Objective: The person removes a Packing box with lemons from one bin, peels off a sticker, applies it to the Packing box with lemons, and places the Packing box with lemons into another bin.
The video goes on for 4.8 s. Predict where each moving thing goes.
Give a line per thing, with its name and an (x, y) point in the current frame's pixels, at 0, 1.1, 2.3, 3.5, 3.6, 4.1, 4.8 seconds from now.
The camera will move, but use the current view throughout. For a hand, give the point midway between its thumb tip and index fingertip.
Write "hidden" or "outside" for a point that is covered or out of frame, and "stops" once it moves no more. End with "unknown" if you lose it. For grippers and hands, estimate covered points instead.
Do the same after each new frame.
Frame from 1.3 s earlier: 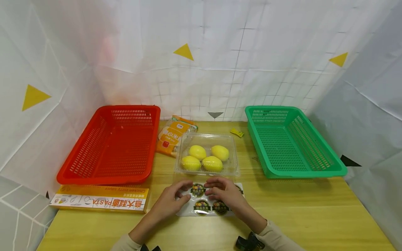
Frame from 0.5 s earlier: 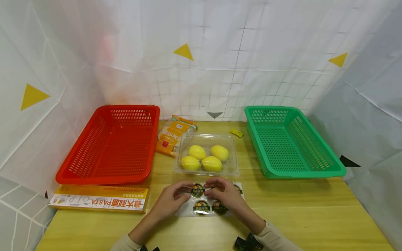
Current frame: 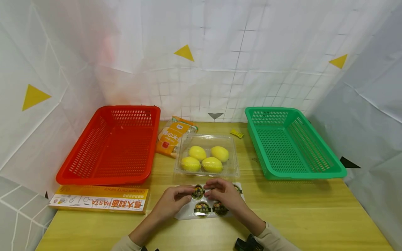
round black and gold sticker: (198, 192) (199, 190) (201, 184) (203, 172) (203, 169) (205, 159) (206, 148)
left hand: (198, 195) (198, 190) (198, 191) (200, 178) (200, 175) (202, 165) (204, 153)
right hand: (212, 188) (211, 192) (211, 187) (214, 173) (214, 170) (217, 159) (216, 149)

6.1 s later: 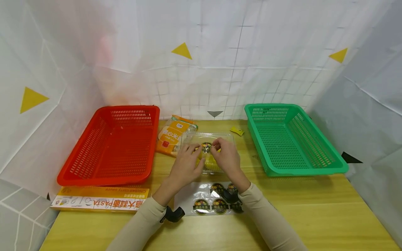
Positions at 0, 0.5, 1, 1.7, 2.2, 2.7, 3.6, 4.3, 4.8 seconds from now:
left hand: (207, 153) (209, 153) (209, 154) (210, 153) (209, 155) (207, 158) (206, 158) (206, 156) (191, 149)
right hand: (217, 147) (216, 147) (213, 146) (211, 148) (211, 150) (210, 155) (213, 154) (219, 147) (237, 138)

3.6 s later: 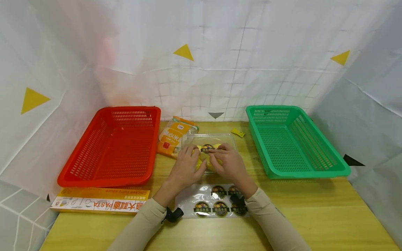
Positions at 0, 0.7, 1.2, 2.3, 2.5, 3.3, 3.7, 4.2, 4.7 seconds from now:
clear plastic box of lemons: (207, 155) (207, 155) (208, 154) (209, 151) (206, 148) (201, 148) (196, 145) stops
round black and gold sticker: (207, 149) (208, 148) (208, 148) (209, 142) (206, 138) (201, 139) (197, 134) stops
left hand: (207, 159) (206, 158) (192, 150) (184, 142) (184, 141) (182, 144) (177, 139) stops
right hand: (214, 156) (220, 149) (238, 140) (242, 143) (241, 142) (237, 143) (262, 136) (287, 140) (326, 145)

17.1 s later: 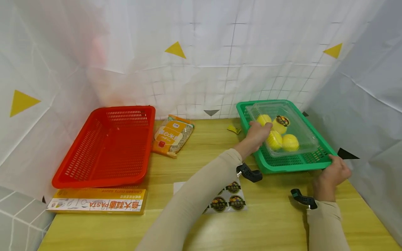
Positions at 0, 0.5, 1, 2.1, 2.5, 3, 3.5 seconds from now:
round black and gold sticker: (283, 121) (284, 123) (284, 125) (284, 126) (284, 128) stops

